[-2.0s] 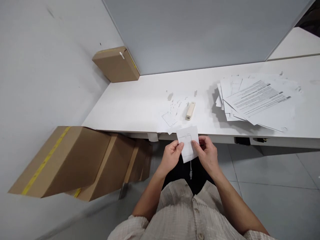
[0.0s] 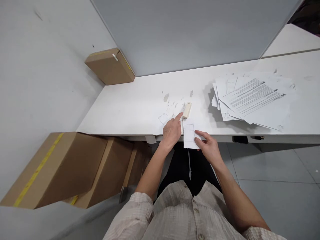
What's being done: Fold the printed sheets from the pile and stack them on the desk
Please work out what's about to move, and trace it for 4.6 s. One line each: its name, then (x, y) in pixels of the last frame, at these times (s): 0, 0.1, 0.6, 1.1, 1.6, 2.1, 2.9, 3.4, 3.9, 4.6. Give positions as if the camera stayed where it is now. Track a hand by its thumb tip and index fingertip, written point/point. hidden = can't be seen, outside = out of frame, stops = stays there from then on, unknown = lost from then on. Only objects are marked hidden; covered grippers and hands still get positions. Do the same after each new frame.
white paper slip with printed rectangle: (190, 134) (190, 133) (190, 133) (202, 135) (254, 101) stops
white paper slip with rectangle on one side: (164, 119) (164, 119) (164, 119) (164, 119) (164, 119) (157, 121) (155, 140) (178, 159) (183, 153) (209, 188)
blank white paper slip: hidden hidden hidden hidden hidden hidden (157, 120) (157, 120) (156, 125) (183, 155)
blank white paper slip: hidden hidden hidden hidden hidden hidden (157, 120) (157, 120) (156, 125) (183, 153)
left hand: (181, 122)/(182, 112) (180, 121)/(183, 113) (179, 124)/(184, 116) (177, 129)/(178, 120) (163, 135)/(167, 131) (157, 136)/(158, 131) (154, 136)/(155, 139) (162, 140)/(163, 137) (151, 131)/(152, 131) (172, 139)/(162, 141)
right hand: (195, 138)/(194, 132) (195, 137)/(194, 131) (194, 136)/(194, 130) (207, 140)/(206, 132) (267, 118)/(287, 104) (218, 139)/(221, 130) (185, 147)/(191, 127) (183, 147)/(187, 154) (190, 145)/(192, 150) (187, 146)/(185, 147)

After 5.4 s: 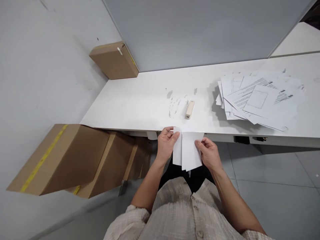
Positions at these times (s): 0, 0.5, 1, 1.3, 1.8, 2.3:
white paper slip with rectangle on one side: (196, 152) (196, 150) (171, 127) (168, 121) stops
blank white paper slip: (178, 148) (176, 157) (147, 134) (153, 133) (175, 140) (184, 141)
blank white paper slip: (190, 151) (192, 150) (175, 124) (178, 124) (183, 139) (186, 140)
left hand: (179, 133)/(176, 127) (186, 139)/(186, 142) (140, 121)/(133, 113) (150, 123)/(147, 121) (175, 127)/(177, 127) (180, 127)/(183, 127)
right hand: (196, 142)/(197, 143) (198, 141)/(197, 139) (180, 117)/(179, 120) (184, 118)/(182, 119) (187, 131)/(189, 134) (191, 133)/(194, 134)

